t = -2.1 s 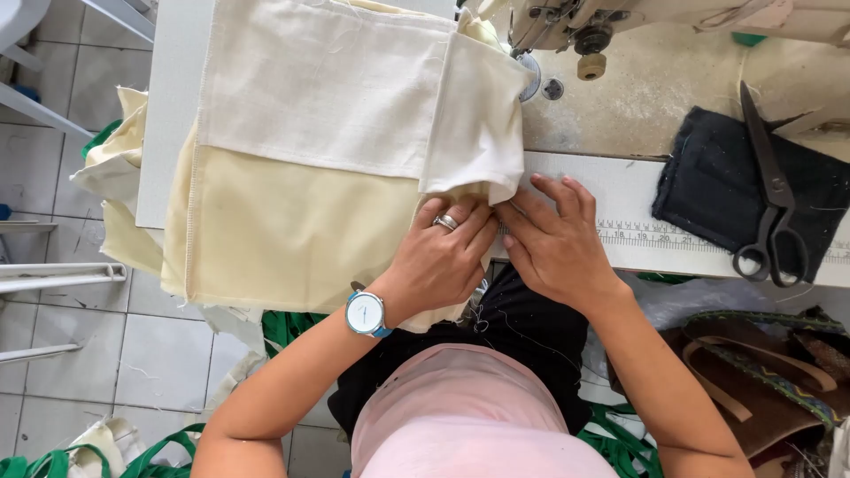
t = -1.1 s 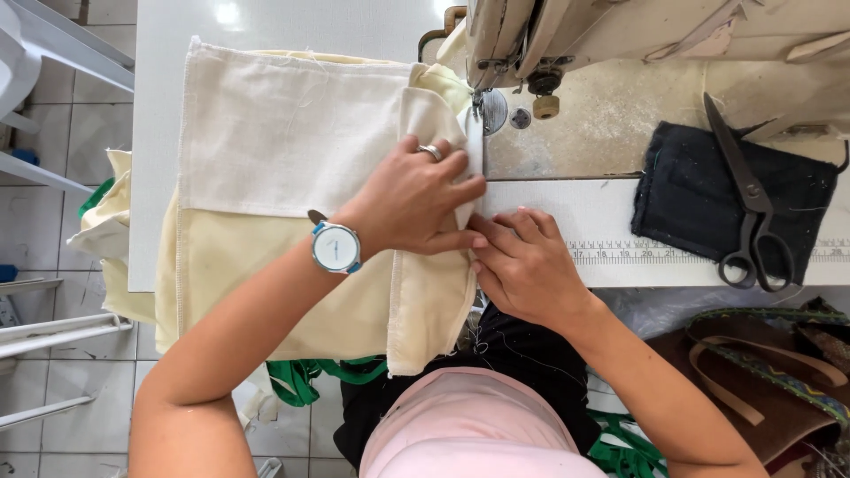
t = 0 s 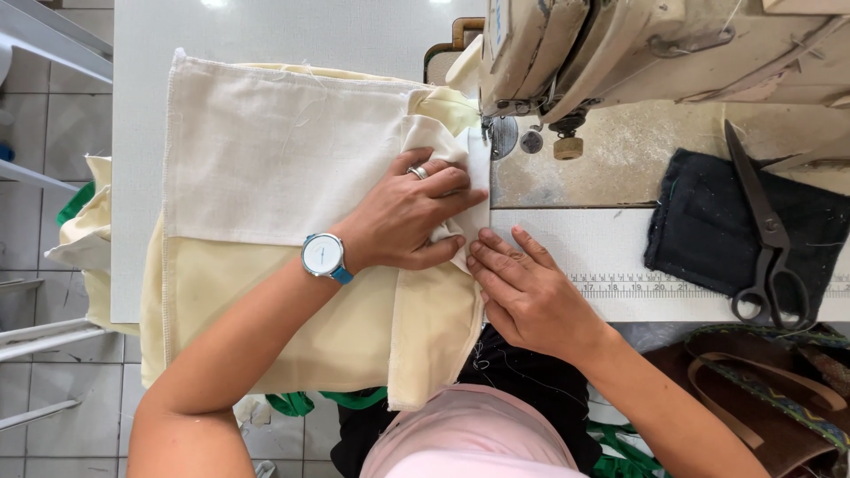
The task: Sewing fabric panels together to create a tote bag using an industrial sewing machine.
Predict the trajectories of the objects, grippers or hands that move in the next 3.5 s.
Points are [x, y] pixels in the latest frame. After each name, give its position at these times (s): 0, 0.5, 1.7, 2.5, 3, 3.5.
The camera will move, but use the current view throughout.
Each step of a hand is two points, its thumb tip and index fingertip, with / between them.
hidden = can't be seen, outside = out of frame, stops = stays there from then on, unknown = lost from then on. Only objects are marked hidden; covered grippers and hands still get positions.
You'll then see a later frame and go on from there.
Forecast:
cream and white tote bag with green handles: [316, 236] [310, 229] [326, 191] [324, 185] [316, 140] [315, 135]
left hand: [460, 242]/[478, 200] [451, 240]/[470, 203] [450, 180]/[469, 155] [467, 229]/[479, 189] [464, 188]/[471, 153] [457, 177]/[466, 150]
right hand: [482, 290]/[467, 265] [478, 286]/[463, 258] [481, 220]/[470, 184] [483, 232]/[487, 195] [505, 197]/[508, 157] [841, 182]/outside

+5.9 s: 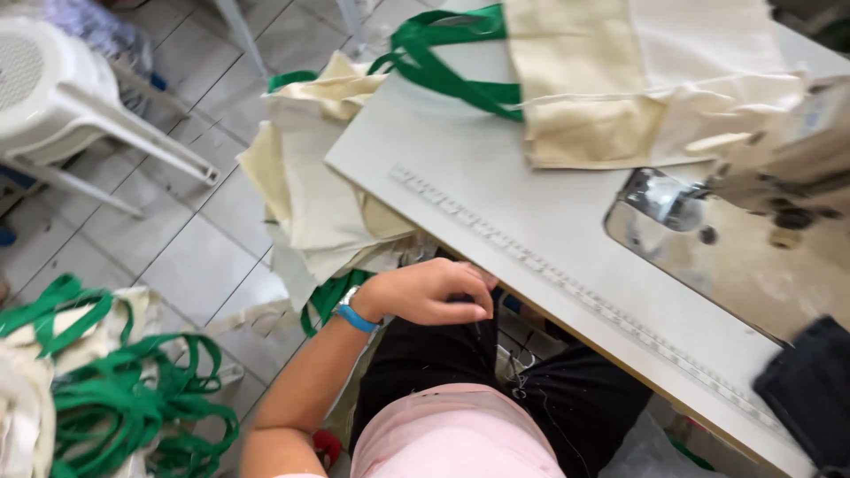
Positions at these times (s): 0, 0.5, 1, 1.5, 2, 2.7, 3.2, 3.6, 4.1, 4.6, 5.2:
cream and white tote bag with green handles: [316, 173] [332, 163] [320, 156] [313, 353] [321, 246] [527, 197] [368, 206] [435, 181] [496, 191] [498, 207] [537, 216]
left hand: [485, 313]/[490, 317] [359, 226]/[363, 215] [359, 207]/[355, 215] [338, 241]/[298, 262] [165, 153]/[162, 215] [613, 403]/[633, 337] [296, 314]/[294, 293] unknown

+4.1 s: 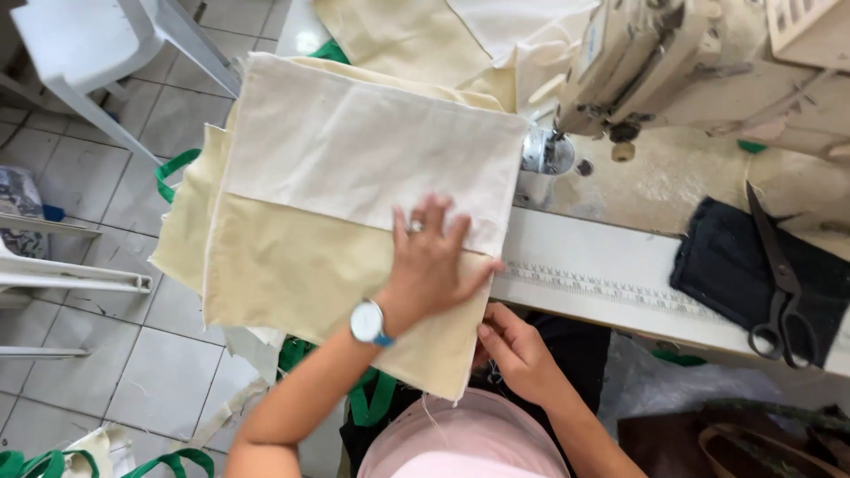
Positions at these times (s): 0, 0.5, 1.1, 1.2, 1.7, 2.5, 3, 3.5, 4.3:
cream and white tote bag with green handles: [361, 219] [366, 233] [389, 234] [391, 236] [383, 236] [390, 236] [397, 245] [401, 235] [394, 237]
left hand: [495, 270]/[468, 225] [398, 249]/[424, 243] [445, 250]/[450, 251] [473, 264]/[473, 239] [430, 258]/[438, 245] [586, 247]/[586, 231] [509, 231]/[522, 215] [561, 235]/[560, 216] [514, 153]/[555, 163]
right hand: [480, 326]/[463, 324] [500, 259]/[478, 237] [636, 252]/[636, 201] [661, 259]/[660, 211] [566, 278]/[587, 235] [550, 315]/[570, 275] [596, 280]/[557, 270] [562, 307]/[573, 262] [575, 282]/[576, 262]

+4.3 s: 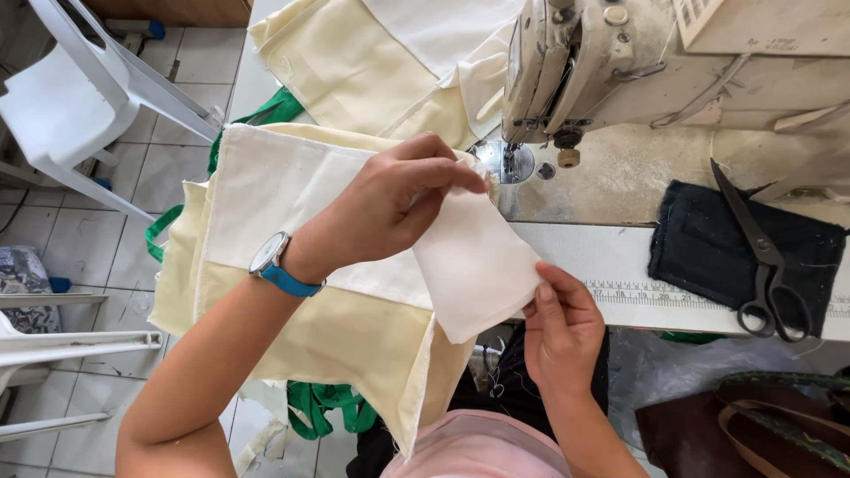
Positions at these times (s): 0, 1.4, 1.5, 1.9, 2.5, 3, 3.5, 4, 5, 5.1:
left hand: [444, 181]/[483, 186] [511, 230]/[517, 216] [515, 229]/[519, 214] [518, 238]/[508, 242] [520, 264]/[505, 254] [510, 255]/[513, 249] [506, 227]/[524, 227] [501, 225]/[527, 236] [519, 245]/[512, 216] [519, 245]/[515, 212]
right hand: [543, 289]/[543, 269] [507, 340]/[500, 344] [506, 337]/[499, 344] [500, 330]/[497, 342] [502, 345]/[498, 354] [532, 359]/[553, 334] [524, 357]/[518, 343] [513, 358]/[508, 342] [543, 251]/[519, 246] [551, 248]/[526, 243]

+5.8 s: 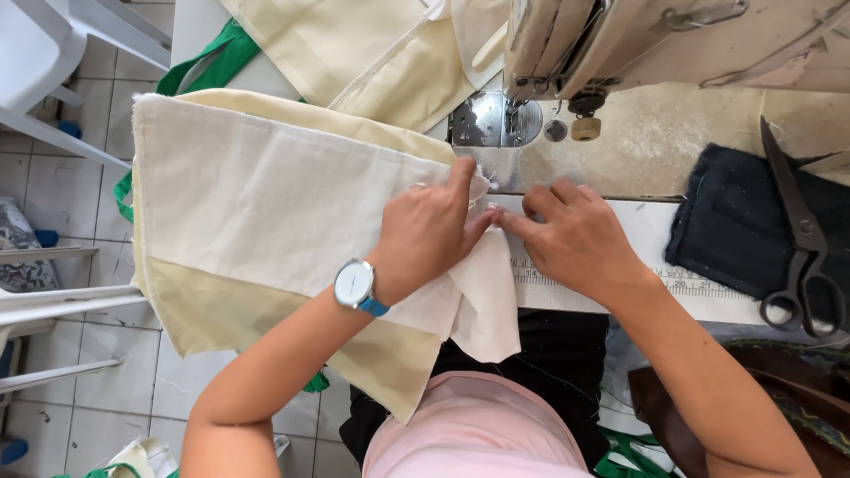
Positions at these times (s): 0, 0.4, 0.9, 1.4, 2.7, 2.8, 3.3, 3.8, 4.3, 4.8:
left hand: [490, 214]/[466, 178] [448, 210]/[474, 175] [460, 206]/[464, 185] [466, 210]/[471, 199] [473, 215]/[475, 200] [475, 214]/[476, 197] [477, 214]/[483, 182] [466, 254]/[465, 248] [468, 277]/[478, 239] [474, 282]/[484, 237]
right hand: [531, 218]/[501, 216] [524, 212]/[492, 209] [520, 214]/[485, 208] [519, 224]/[484, 214] [518, 234]/[493, 220] [517, 234]/[492, 219] [517, 241]/[496, 226] [516, 243]/[491, 226] [516, 248]/[489, 228] [529, 246]/[508, 215]

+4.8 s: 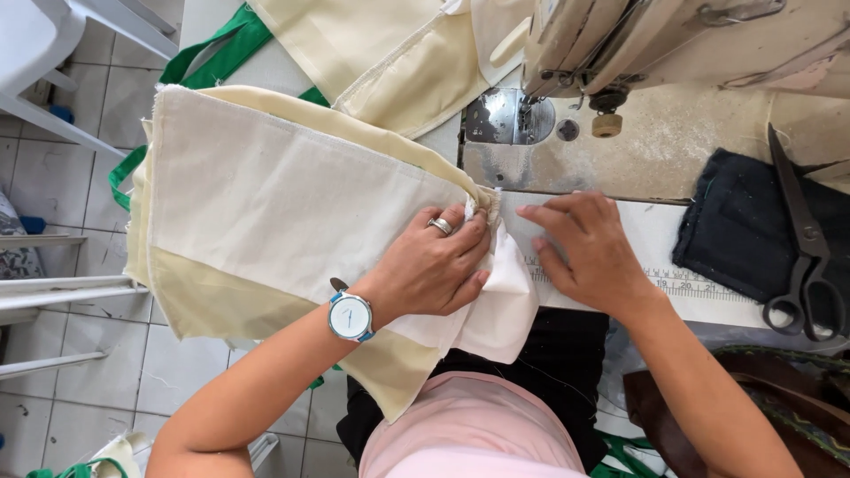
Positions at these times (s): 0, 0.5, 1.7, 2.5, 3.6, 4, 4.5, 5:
left hand: [487, 274]/[496, 229] [469, 264]/[472, 254] [483, 263]/[486, 230] [483, 264]/[486, 232] [475, 271]/[483, 242] [482, 262]/[494, 221] [481, 286]/[496, 257] [473, 263]/[472, 235]
right hand: [540, 241]/[520, 209] [531, 227]/[498, 219] [521, 233]/[501, 230] [516, 240]/[500, 239] [505, 256]/[504, 243] [509, 262]/[499, 240] [506, 253]/[491, 237] [509, 250]/[496, 240]

